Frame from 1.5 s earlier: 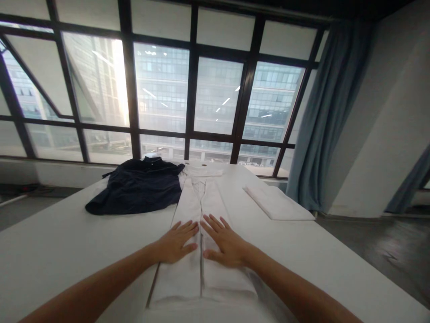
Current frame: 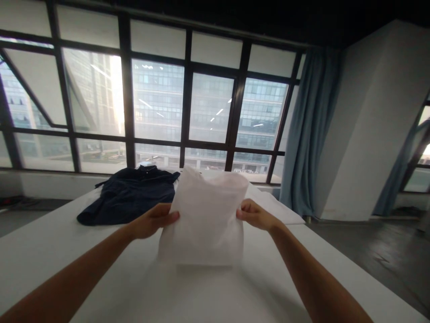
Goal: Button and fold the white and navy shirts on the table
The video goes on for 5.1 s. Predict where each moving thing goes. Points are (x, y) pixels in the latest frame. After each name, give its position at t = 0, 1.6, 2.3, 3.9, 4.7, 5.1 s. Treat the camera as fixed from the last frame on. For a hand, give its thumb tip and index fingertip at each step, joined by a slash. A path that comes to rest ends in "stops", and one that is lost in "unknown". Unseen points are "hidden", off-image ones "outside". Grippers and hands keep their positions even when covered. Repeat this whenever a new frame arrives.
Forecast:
folded white shirt: (204, 218) (205, 225) (199, 224) (208, 227) (248, 188) (274, 204)
left hand: (179, 212)/(184, 219) (192, 258)/(201, 239) (190, 249)/(192, 234) (211, 234)/(208, 225) (188, 221)/(189, 214) (188, 220)/(189, 214)
right hand: (236, 212)/(229, 219) (223, 248)/(226, 232) (207, 242)/(211, 228) (224, 223)/(228, 220) (263, 169)/(265, 170) (256, 203)/(260, 205)

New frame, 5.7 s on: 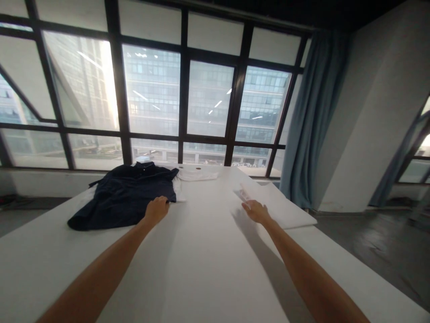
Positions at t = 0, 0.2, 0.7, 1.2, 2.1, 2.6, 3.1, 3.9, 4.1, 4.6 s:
navy short-sleeved shirt: (128, 195) (125, 196) (171, 243) (174, 241) (178, 261) (175, 258) (174, 247) (184, 253) (182, 245) (182, 238)
left hand: (167, 202)/(168, 203) (169, 191)/(169, 192) (184, 225)/(185, 225) (155, 244)/(163, 221) (160, 241)/(161, 226) (135, 203)/(138, 200) unknown
right hand: (244, 204)/(245, 203) (235, 204)/(237, 204) (216, 225)/(212, 216) (229, 224)/(220, 217) (220, 237)/(209, 223) (217, 215)/(219, 206) (215, 190)/(215, 193) (222, 205)/(224, 204) (206, 197)/(205, 194) (199, 196)/(196, 195)

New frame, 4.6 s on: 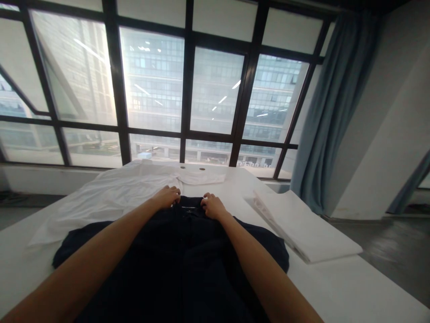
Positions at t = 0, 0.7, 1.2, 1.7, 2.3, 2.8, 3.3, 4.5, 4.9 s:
navy short-sleeved shirt: (181, 265) (179, 271) (180, 272) (181, 270) (181, 269) (180, 273) (180, 269) (192, 288) (191, 287)
right hand: (205, 209)/(200, 206) (181, 213)/(182, 213) (191, 200)/(190, 196) (200, 198)/(200, 197) (206, 201)/(209, 206) (206, 200)/(203, 197) (206, 201)/(206, 202) (265, 229)/(270, 223) (270, 213)/(274, 207)

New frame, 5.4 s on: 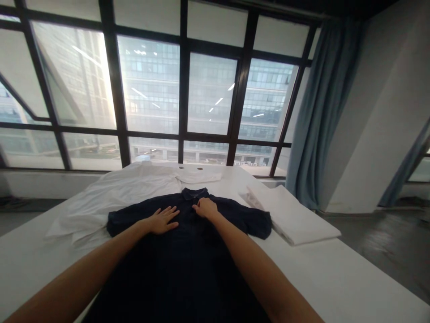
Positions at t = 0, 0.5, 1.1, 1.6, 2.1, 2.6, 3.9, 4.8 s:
navy short-sleeved shirt: (187, 253) (192, 251) (191, 256) (191, 259) (192, 259) (192, 260) stops
left hand: (178, 222)/(180, 213) (195, 206)/(192, 207) (193, 202)/(190, 211) (194, 202)/(191, 211) (195, 204)/(193, 211) (192, 204)/(193, 207) (192, 223)/(192, 224) (194, 218)/(191, 225)
right hand: (193, 206)/(199, 207) (197, 209)/(198, 210) (195, 207)/(194, 207) (196, 207)/(195, 206) (194, 207)/(195, 209) (195, 206)/(197, 210) (198, 221)/(198, 224) (197, 221)/(196, 221)

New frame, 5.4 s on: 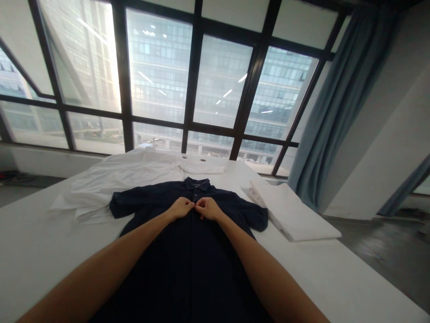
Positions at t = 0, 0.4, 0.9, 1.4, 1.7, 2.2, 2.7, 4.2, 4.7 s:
navy short-sleeved shirt: (191, 248) (191, 246) (189, 241) (191, 231) (190, 228) (192, 232) (192, 232) (191, 244) (189, 246)
left hand: (196, 204)/(190, 212) (195, 204)/(195, 208) (164, 194)/(164, 190) (156, 184)/(155, 184) (157, 175)/(156, 175) (185, 190)/(182, 184) (182, 194)/(179, 187) (131, 187)/(129, 188) (174, 214)/(184, 202)
right hand: (196, 209)/(196, 209) (198, 206)/(201, 210) (234, 203)/(237, 200) (243, 198)/(246, 196) (243, 190)/(243, 187) (211, 195)/(216, 188) (220, 198)/(224, 192) (253, 211)/(255, 205) (250, 207)/(264, 198)

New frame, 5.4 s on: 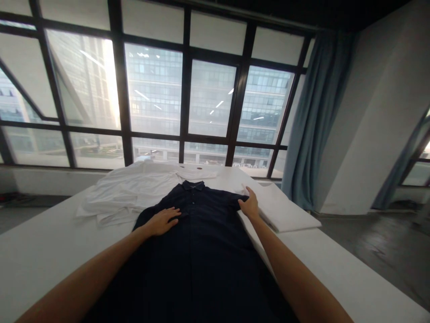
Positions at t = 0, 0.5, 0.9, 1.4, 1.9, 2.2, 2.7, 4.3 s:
navy short-sleeved shirt: (190, 246) (188, 246) (189, 242) (188, 240) (190, 230) (190, 230) (190, 230) (193, 257)
left hand: (178, 220)/(181, 214) (183, 217)/(180, 214) (180, 188)/(179, 192) (174, 205)/(174, 199) (184, 195)/(183, 190) (189, 196)/(184, 190) (195, 203)/(194, 197) (155, 235)/(158, 230)
right hand: (239, 199)/(245, 187) (196, 223)/(191, 208) (198, 221)/(197, 216) (194, 213)/(194, 209) (199, 200)/(204, 192) (199, 199)/(205, 192) (196, 202)/(199, 195) (236, 231)/(239, 230)

